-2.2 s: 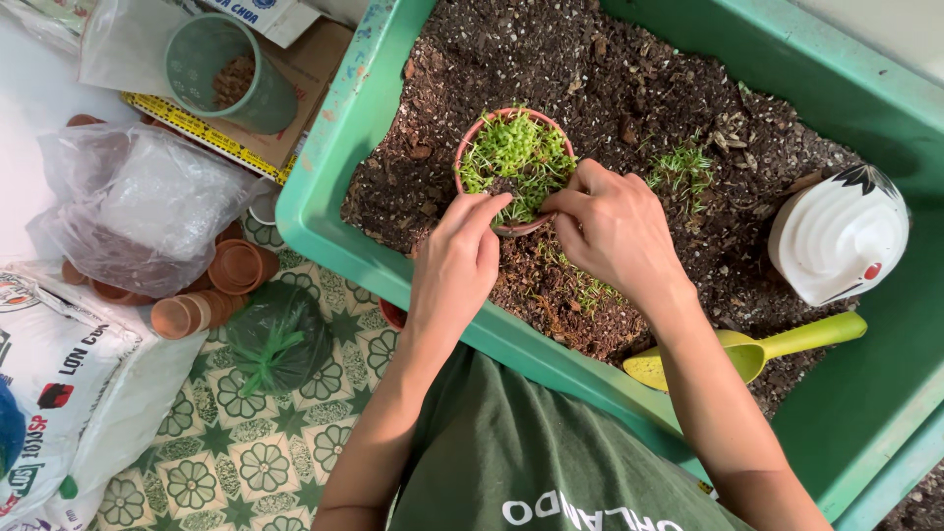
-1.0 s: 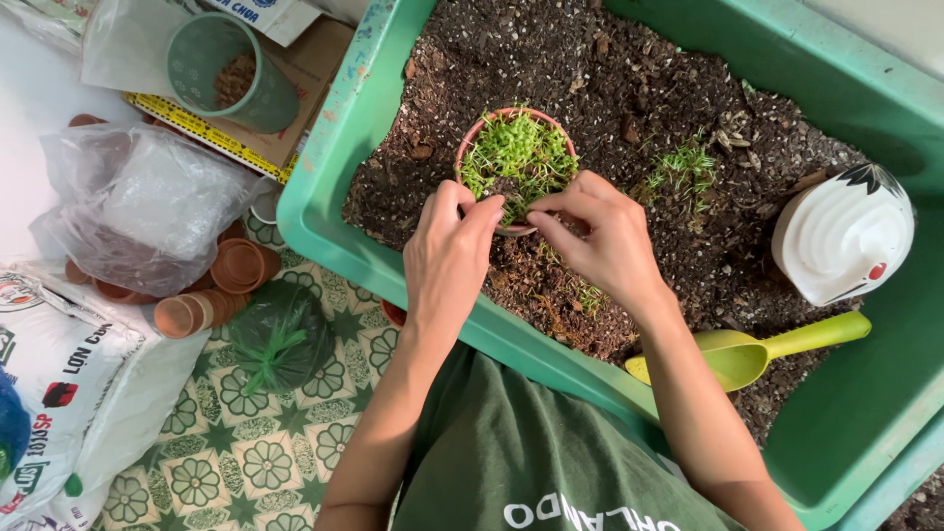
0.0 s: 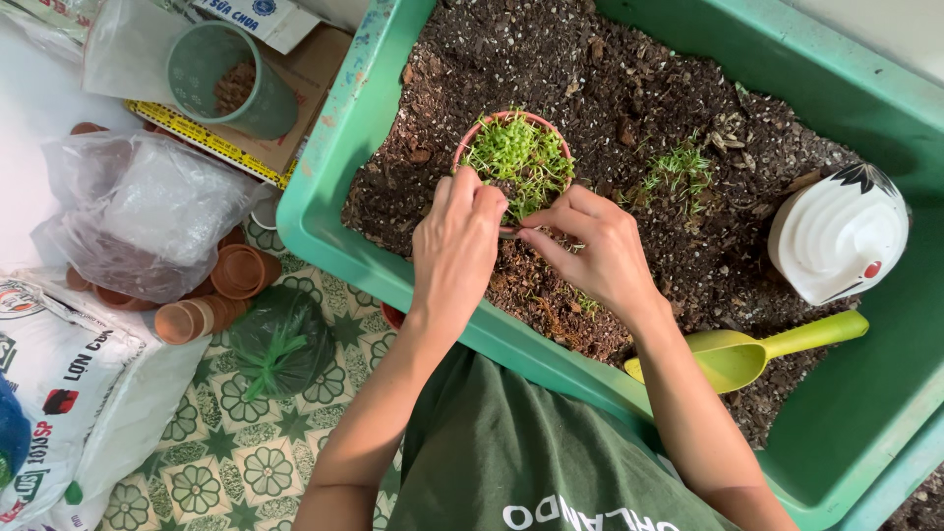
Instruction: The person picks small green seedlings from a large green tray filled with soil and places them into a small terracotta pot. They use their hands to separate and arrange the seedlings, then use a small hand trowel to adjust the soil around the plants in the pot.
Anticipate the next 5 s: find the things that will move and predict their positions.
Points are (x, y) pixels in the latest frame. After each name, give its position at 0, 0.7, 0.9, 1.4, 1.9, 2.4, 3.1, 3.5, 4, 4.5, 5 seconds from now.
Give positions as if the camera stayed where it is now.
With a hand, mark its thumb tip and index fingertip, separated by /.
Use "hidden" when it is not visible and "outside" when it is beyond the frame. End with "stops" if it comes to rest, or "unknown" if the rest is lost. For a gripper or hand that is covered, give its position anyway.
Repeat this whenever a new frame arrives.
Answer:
small green seedling clump: (671, 167) (671, 167) (671, 167) (671, 167) (671, 167) (671, 167) (675, 169) (677, 170) (688, 227) (640, 250) (487, 210)
left hand: (504, 201)/(491, 207) (489, 214)/(496, 195) (491, 220)/(494, 203) (488, 211)/(494, 206) (500, 223)/(519, 209) (500, 227)/(506, 215) (556, 299)/(572, 281) (559, 298)/(570, 279) (700, 289)/(673, 188) (629, 261)/(639, 238) (488, 219)/(468, 176)
right hand: (526, 237)/(529, 220) (506, 256)/(525, 224) (504, 250)/(527, 225) (514, 258)/(536, 222) (579, 265)/(588, 233) (700, 176)/(694, 167) (663, 189)/(661, 164) (679, 183)/(681, 166) (702, 245)/(703, 221) (639, 269)/(640, 241) (506, 223)/(503, 197)

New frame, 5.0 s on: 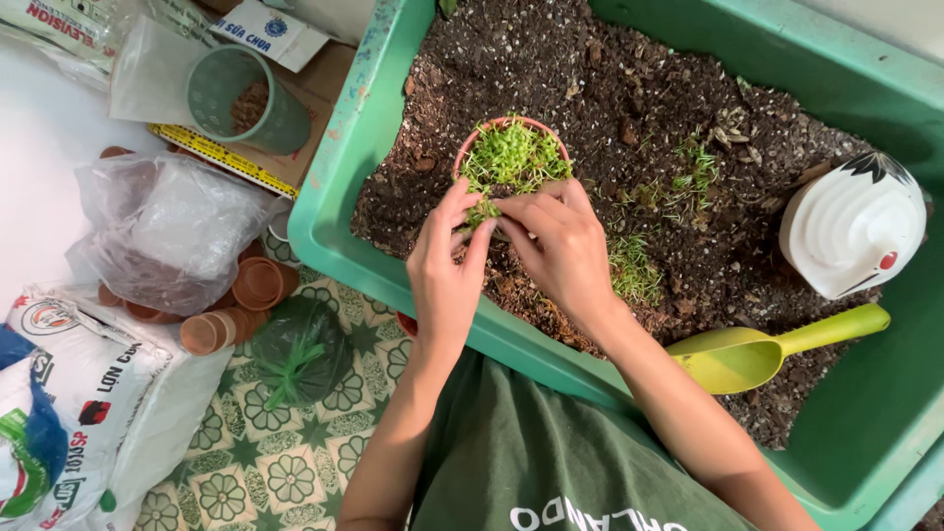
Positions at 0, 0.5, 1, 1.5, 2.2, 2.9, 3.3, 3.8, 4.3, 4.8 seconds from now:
small green seedling clump: hidden hidden (648, 197) (648, 197) (648, 197) (649, 195) (650, 195) (528, 179) hidden hidden
left hand: (487, 221)/(464, 179) (509, 239)/(479, 184) (479, 230)/(473, 216) (476, 217)/(471, 198) (562, 175)/(520, 115) (563, 287)/(563, 266) (543, 274)/(541, 255) (479, 232)/(472, 215) (508, 215)/(504, 198) (511, 220)/(498, 182)
right hand: (504, 223)/(499, 198) (597, 215)/(596, 194) (502, 243)/(488, 210) (525, 245)/(519, 208) (746, 170)/(743, 156) (653, 205)/(671, 184) (661, 215)/(666, 204) (548, 181)/(558, 157) (524, 227)/(525, 183) (530, 220)/(525, 187)

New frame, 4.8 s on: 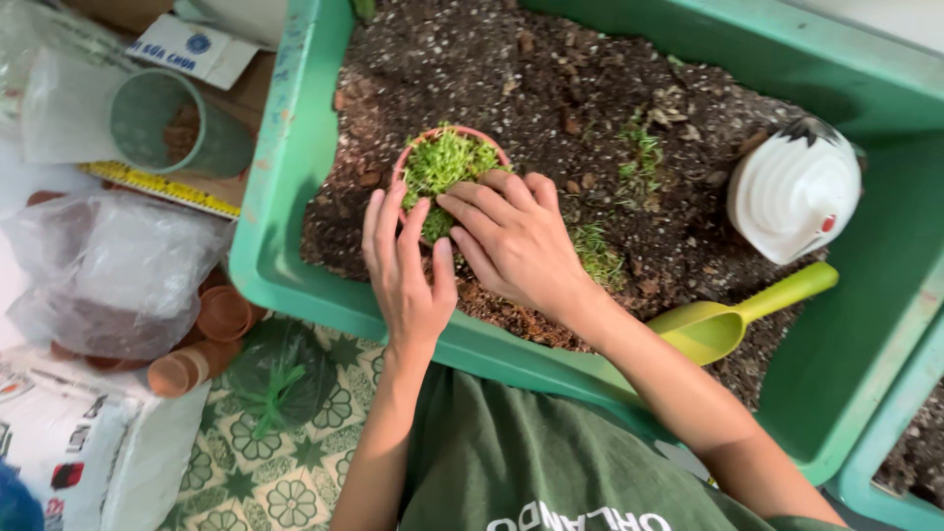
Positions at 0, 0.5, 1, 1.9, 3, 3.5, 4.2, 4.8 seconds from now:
small green seedling clump: (642, 143) (642, 143) (623, 133) (644, 204) (532, 257) (524, 264) (462, 189) (464, 194)
left hand: (441, 235)/(421, 199) (450, 247)/(429, 206) (407, 286)/(389, 262) (533, 278)/(532, 242) (534, 283)/(519, 261) (527, 291)/(515, 279) (456, 197)/(449, 166) (445, 215)/(453, 189)
right hand: (459, 234)/(448, 201) (649, 160)/(644, 127) (630, 157)/(626, 142) (679, 194)/(672, 181) (567, 264)/(566, 245) (551, 286)/(556, 258) (484, 199)/(480, 184) (503, 218)/(488, 196)

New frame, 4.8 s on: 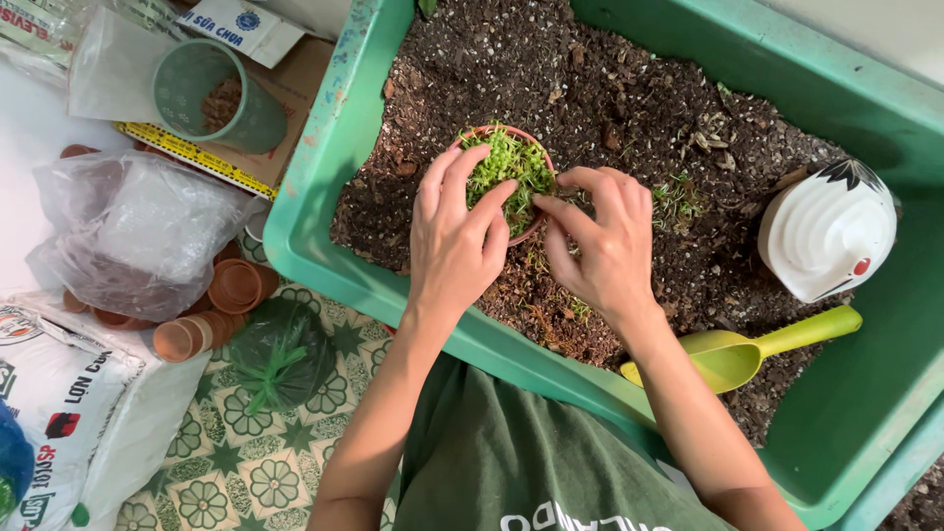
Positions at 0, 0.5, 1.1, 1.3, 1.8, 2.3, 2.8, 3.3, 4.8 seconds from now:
tiny green seedling sprig: hidden hidden (571, 265) (572, 215) hidden hidden hidden hidden hidden
thin green seedling tuft: hidden hidden hidden hidden (610, 288) (616, 292) (565, 239) (511, 219) hidden
left hand: (496, 211)/(509, 186) (520, 207)/(517, 194) (422, 269)/(421, 256) (469, 268)/(463, 250) (471, 258)/(475, 258) (489, 223)/(489, 193) (463, 233)/(468, 214) (510, 235)/(500, 196) (580, 212)/(562, 133)
right hand: (553, 222)/(543, 197) (637, 249)/(625, 236) (570, 269)/(571, 251) (574, 232)/(579, 204) (602, 295)/(591, 249) (632, 287)/(623, 278) (594, 225)/(584, 208) (540, 243)/(521, 201) (655, 217)/(672, 187)

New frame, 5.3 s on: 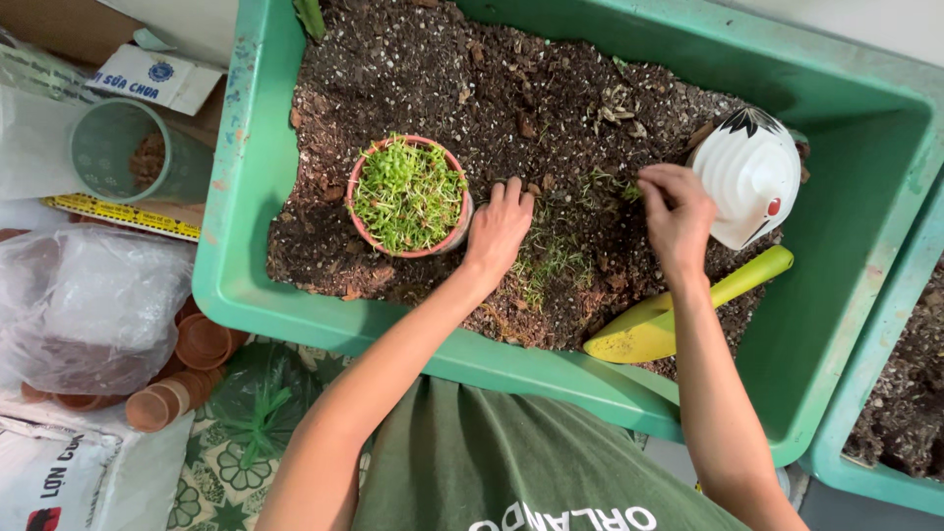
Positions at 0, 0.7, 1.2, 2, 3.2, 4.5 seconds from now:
tiny green seedling sprig: (630, 192) (597, 173) (567, 156) hidden hidden hidden
left hand: (497, 220)/(515, 198) (472, 266)/(468, 254) (365, 259)/(357, 253) (488, 265)/(493, 247) (473, 224)/(467, 193) (407, 182)/(400, 175)
right hand: (643, 182)/(642, 173) (614, 176)/(604, 150) (597, 181)/(592, 169) (548, 286)/(543, 267) (520, 257)/(512, 232) (468, 212)/(469, 195)

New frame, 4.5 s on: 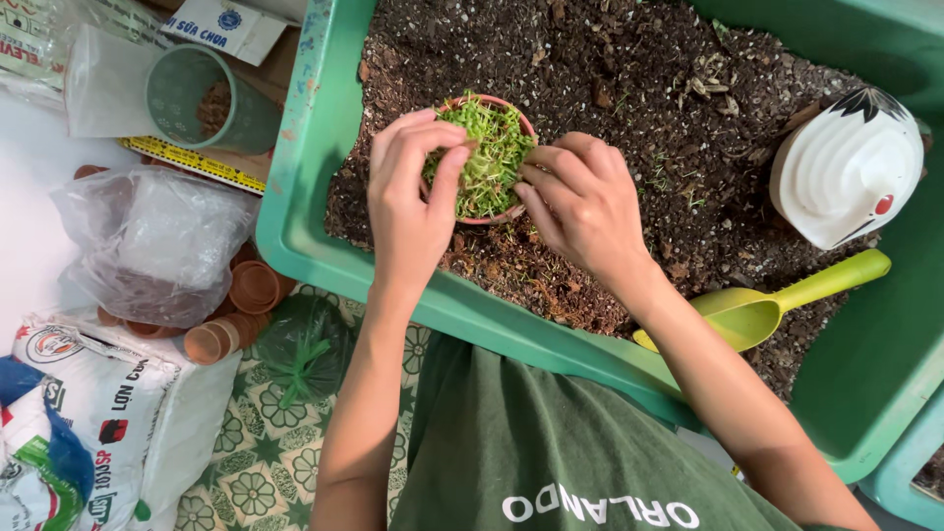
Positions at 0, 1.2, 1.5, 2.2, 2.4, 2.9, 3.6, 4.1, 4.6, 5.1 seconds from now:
tiny green seedling sprig: hidden (555, 121) (486, 124) hidden hidden hidden hidden hidden hidden hidden
left hand: (463, 148)/(456, 140) (371, 181)/(363, 171) (444, 196)/(444, 168) (461, 188)/(461, 178) (435, 184)/(432, 177) (422, 191)/(421, 180) (422, 200)/(419, 187) (425, 201)/(423, 186) (428, 195)/(417, 187) (411, 212)/(417, 191)
right hand: (522, 184)/(525, 167) (559, 134)/(560, 115) (498, 131)/(495, 114) (509, 179)/(492, 147) (499, 183)/(490, 161) (478, 196)/(458, 186) (462, 184)/(465, 172) (516, 192)/(508, 180) (442, 230)/(446, 198) (442, 231)/(442, 199)

